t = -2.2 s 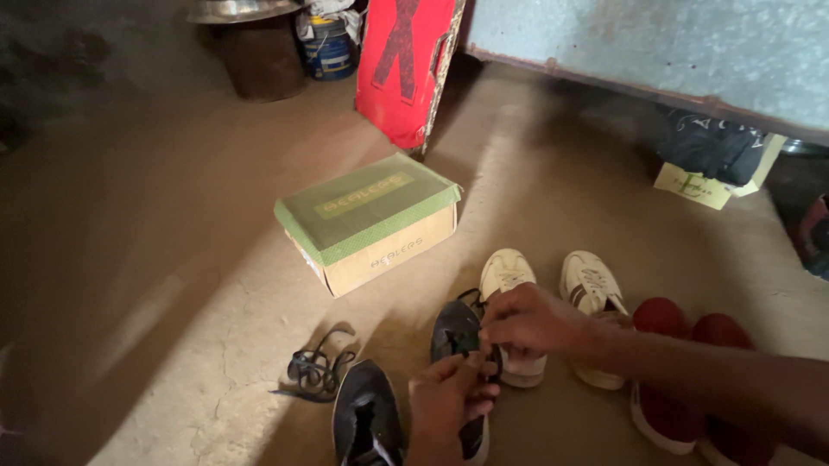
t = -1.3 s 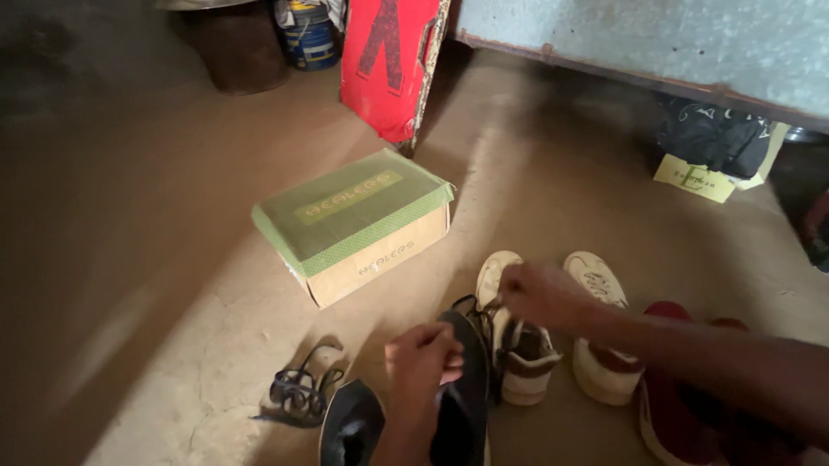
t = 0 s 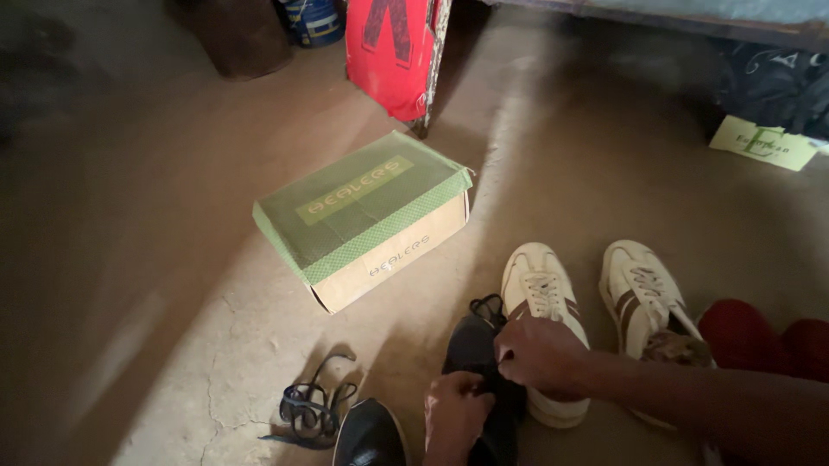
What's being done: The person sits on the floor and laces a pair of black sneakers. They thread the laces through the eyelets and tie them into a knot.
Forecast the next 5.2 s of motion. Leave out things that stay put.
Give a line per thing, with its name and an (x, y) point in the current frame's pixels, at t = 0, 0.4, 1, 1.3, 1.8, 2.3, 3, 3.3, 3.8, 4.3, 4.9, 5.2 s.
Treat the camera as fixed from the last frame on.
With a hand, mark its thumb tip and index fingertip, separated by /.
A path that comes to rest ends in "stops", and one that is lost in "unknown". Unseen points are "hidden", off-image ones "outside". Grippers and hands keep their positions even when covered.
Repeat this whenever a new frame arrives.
black sneaker: (482, 388) (484, 391) (479, 393) (481, 410) (485, 436) outside outside outside outside outside outside outside
black shoelace: (488, 313) (489, 313) (484, 312) (481, 314) (487, 341) (492, 377) (485, 418) (484, 390) (489, 371) (457, 379) (459, 364) (456, 359)
black shoelace: (311, 408) (311, 408) (311, 408) (311, 408) (311, 408) (311, 408) (311, 408) (311, 408) (311, 408) (311, 408) (311, 408) (298, 390)
left hand: (489, 397)/(477, 380) (490, 397)/(479, 378) (493, 395)/(479, 377) (492, 400)/(479, 385) (498, 449)/(481, 436) outside/(469, 460) outside outside outside outside/(399, 457) (334, 410)/(324, 400) (317, 401)/(308, 391)
right hand: (507, 370)/(508, 366) (508, 368)/(511, 365) (508, 379)/(515, 368) (505, 381)/(512, 369) (523, 426)/(528, 414) outside outside outside outside outside (407, 431)/(406, 433) (407, 434)/(410, 430)

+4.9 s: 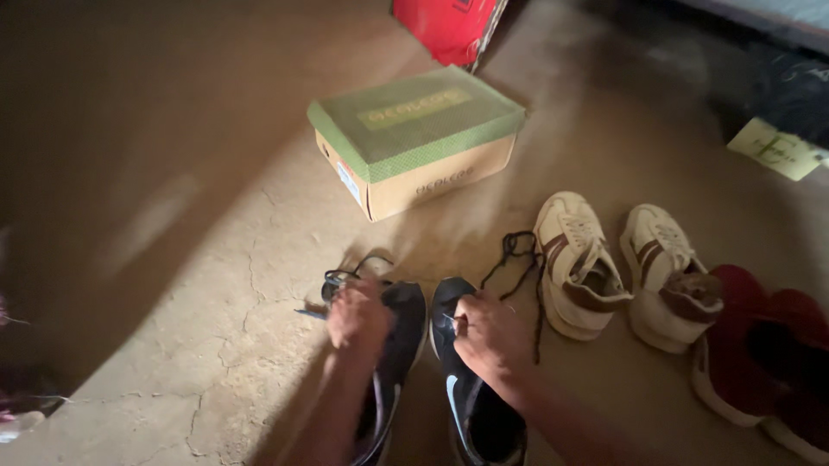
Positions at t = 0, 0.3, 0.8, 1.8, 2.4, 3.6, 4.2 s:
black sneaker: (474, 378) (474, 378) (474, 378) (474, 378) (440, 350) (455, 336) (454, 336)
black sneaker: (389, 369) (389, 369) (389, 369) (326, 362) stops
black shoelace: (518, 265) (512, 264) (511, 265) (513, 265) (498, 261) (504, 258) (504, 256)
black shoelace: (342, 283) (343, 284) (400, 235) (425, 252) stops
left hand: (377, 304)/(367, 295) (360, 296)/(349, 287) (404, 224)/(397, 223) (392, 342)/(399, 278) (433, 344)/(432, 323) (454, 346)/(440, 287) (451, 349)/(443, 296)
right hand: (461, 318)/(460, 319) (458, 322)/(459, 321) (454, 328)/(458, 320) (466, 326)/(463, 326) (455, 332)/(456, 326) (486, 306)/(488, 302) (472, 306)/(476, 301)

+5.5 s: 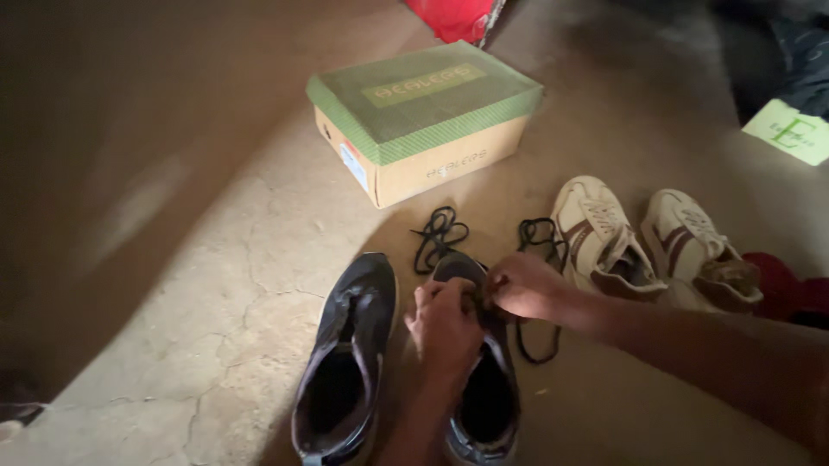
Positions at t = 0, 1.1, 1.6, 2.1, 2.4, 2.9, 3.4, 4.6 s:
black sneaker: (479, 360) (479, 370) (501, 370) (577, 377) (580, 377) (578, 371) stops
black shoelace: (539, 251) (554, 261) (560, 249) (564, 242) (563, 243) (577, 247) (563, 241) (555, 244)
left hand: (468, 310)/(471, 293) (483, 314)/(472, 294) (498, 315)/(483, 282) (575, 319)/(565, 295) (558, 317)/(555, 291) (505, 313)/(517, 288) (539, 297)/(518, 284) (514, 339)/(520, 324)
right hand: (496, 297)/(487, 301) (509, 342)/(498, 334) (529, 336)/(522, 323) (583, 335)/(576, 325) (581, 329)/(567, 324) (591, 318)/(577, 315) (582, 271)/(571, 271) (560, 321)/(554, 318)

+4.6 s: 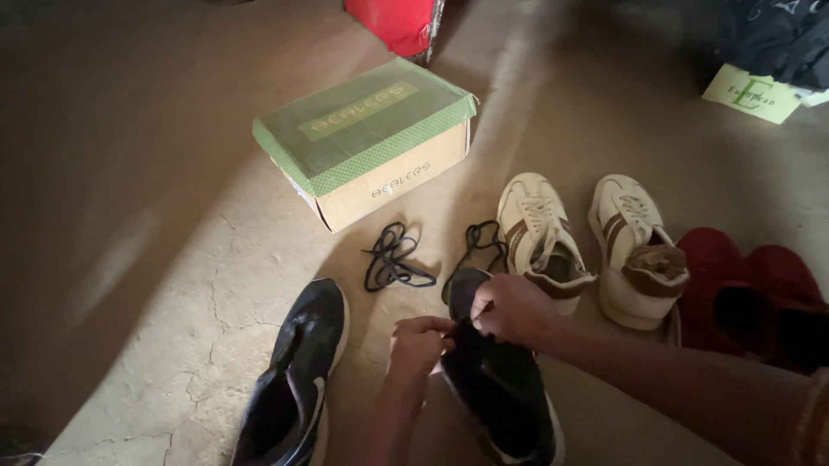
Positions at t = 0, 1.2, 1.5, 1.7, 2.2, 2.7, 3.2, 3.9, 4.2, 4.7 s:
left hand: (448, 344)/(455, 328) (461, 334)/(461, 324) (472, 329)/(466, 327) (472, 333)/(458, 317) (450, 333)/(446, 321) (456, 329)/(452, 319) (499, 349)/(468, 333) (463, 339)/(456, 327) (468, 347)/(454, 327) (471, 349)/(456, 325)

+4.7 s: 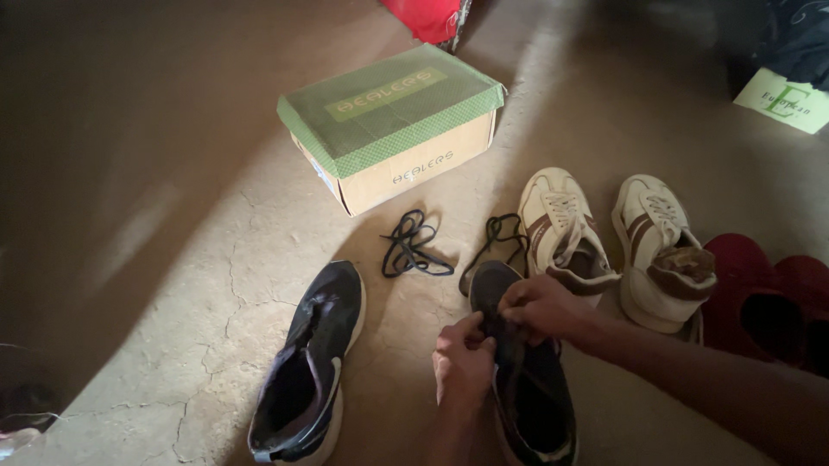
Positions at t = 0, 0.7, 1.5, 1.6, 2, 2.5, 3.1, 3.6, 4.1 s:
black sneaker: (523, 362) (522, 366) (525, 367) (522, 367) (534, 370) (546, 368) (518, 367) (509, 370) (509, 370)
left hand: (492, 341)/(477, 316) (486, 312)/(478, 315) (473, 300)/(465, 308) (468, 298)/(463, 308) (473, 278)/(476, 284) (495, 284)/(496, 287) (498, 304)/(495, 302) (475, 297)/(484, 308) (458, 294)/(467, 308)
right hand: (506, 314)/(505, 315) (501, 310)/(498, 302) (496, 316)/(483, 307) (498, 319)/(486, 310) (495, 315)/(501, 310) (506, 290)/(510, 296) (501, 267)/(516, 286) (536, 347)/(541, 341) (547, 323)/(549, 327)

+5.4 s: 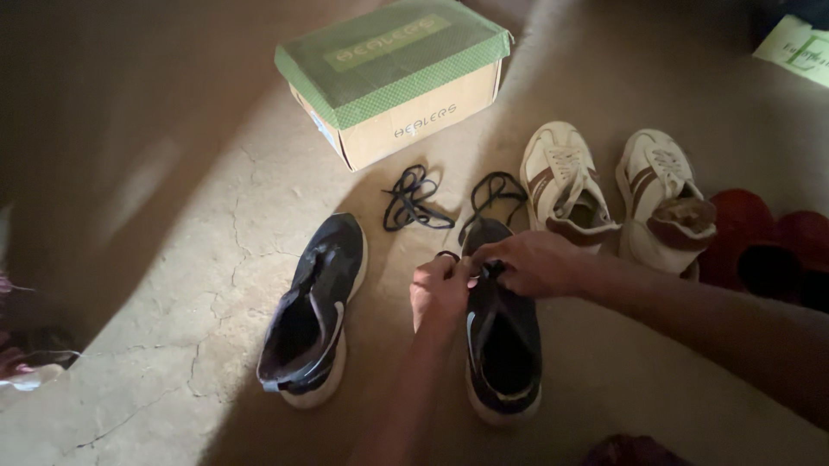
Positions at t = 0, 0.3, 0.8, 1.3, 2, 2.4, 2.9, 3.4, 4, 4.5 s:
black shoelace: (490, 205) (495, 199) (497, 196) (495, 193) (499, 204) (492, 211) stops
left hand: (466, 261)/(464, 281) (467, 266)/(465, 289) (464, 271)/(463, 290) (457, 271)/(466, 282) (456, 249)/(461, 263) (417, 228)/(431, 236) (409, 226)/(420, 236) (476, 289)/(472, 292) (476, 271)/(467, 269) (483, 261)/(479, 263)
right hand: (507, 275)/(473, 263) (501, 276)/(480, 271) (499, 276)/(479, 273) (501, 279)/(482, 270) (501, 276)/(486, 261) (509, 276)/(491, 266) (516, 285)/(496, 275) (517, 288)/(495, 271) stops

